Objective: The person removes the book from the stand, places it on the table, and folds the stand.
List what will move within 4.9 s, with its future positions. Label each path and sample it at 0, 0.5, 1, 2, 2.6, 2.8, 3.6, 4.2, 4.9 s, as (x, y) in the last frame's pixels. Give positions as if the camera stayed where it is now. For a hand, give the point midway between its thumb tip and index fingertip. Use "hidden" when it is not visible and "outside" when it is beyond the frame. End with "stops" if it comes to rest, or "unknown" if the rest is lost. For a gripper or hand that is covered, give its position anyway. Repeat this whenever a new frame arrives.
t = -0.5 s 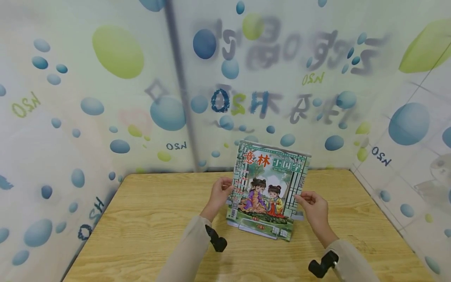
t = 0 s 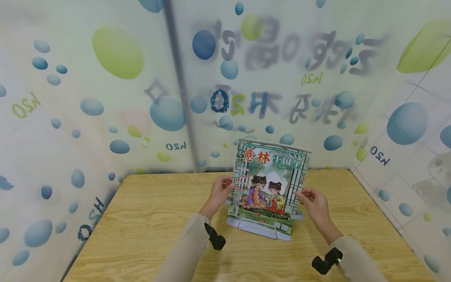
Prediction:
green illustrated magazine: (268, 186) (268, 185) (270, 178) (281, 164) (299, 167) (299, 167) (297, 169) (312, 182) (322, 199)
left hand: (230, 182) (229, 181) (232, 174) (239, 160) (251, 163) (251, 164) (252, 164) (268, 181) (280, 199)
right hand: (295, 193) (293, 191) (298, 184) (312, 171) (332, 169) (333, 170) (334, 170) (345, 178) (354, 189)

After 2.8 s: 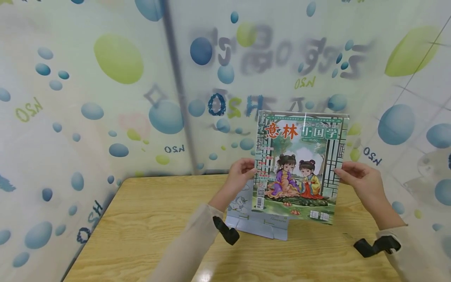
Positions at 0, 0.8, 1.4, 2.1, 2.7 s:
green illustrated magazine: (300, 168) (298, 170) (314, 183) (324, 200) (329, 217)
left hand: (253, 166) (253, 167) (270, 183) (283, 200) (288, 217)
right hand: (333, 169) (334, 170) (346, 178) (355, 189) (356, 204)

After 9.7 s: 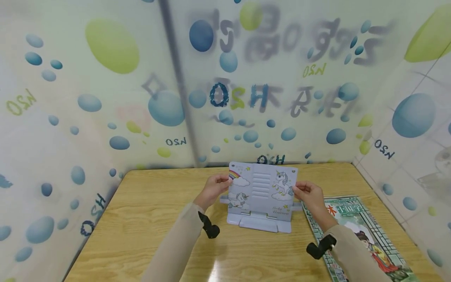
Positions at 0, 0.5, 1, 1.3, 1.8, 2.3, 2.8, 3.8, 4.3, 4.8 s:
lavender unicorn book stand: (261, 197) (258, 196) (256, 196) (255, 195) (253, 195) (253, 197) (252, 197) (251, 199) stops
left hand: (228, 180) (225, 184) (222, 186) (221, 188) (220, 193) (220, 196) (221, 201) (223, 209) (223, 213) (223, 213)
right hand: (290, 186) (286, 184) (283, 180) (280, 178) (278, 176) (275, 174) (273, 171) (267, 169) stops

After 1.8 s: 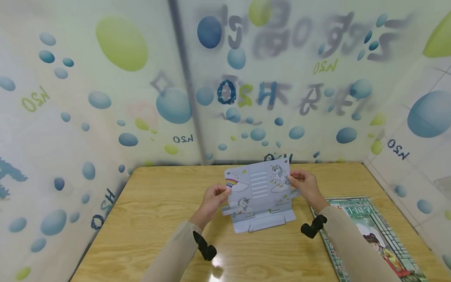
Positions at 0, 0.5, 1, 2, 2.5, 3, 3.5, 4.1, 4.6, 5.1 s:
left hand: (226, 191) (226, 195) (227, 199) (229, 207) (230, 211) stops
right hand: (285, 175) (282, 173) (280, 170) (274, 168) (271, 167) (271, 168) (278, 179) (282, 200) (279, 216) (273, 216)

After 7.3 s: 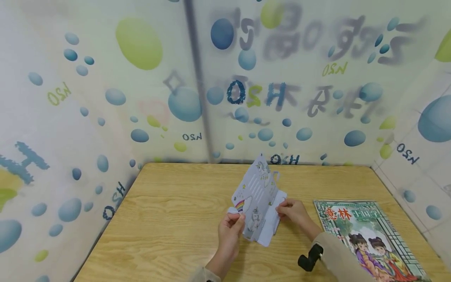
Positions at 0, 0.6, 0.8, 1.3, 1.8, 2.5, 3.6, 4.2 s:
left hand: (238, 216) (244, 220) (246, 222) (250, 223) (255, 226) (256, 227) (238, 182) (246, 178)
right hand: (274, 209) (274, 207) (273, 207) (274, 206) (274, 205) (276, 206) (261, 213) (252, 218)

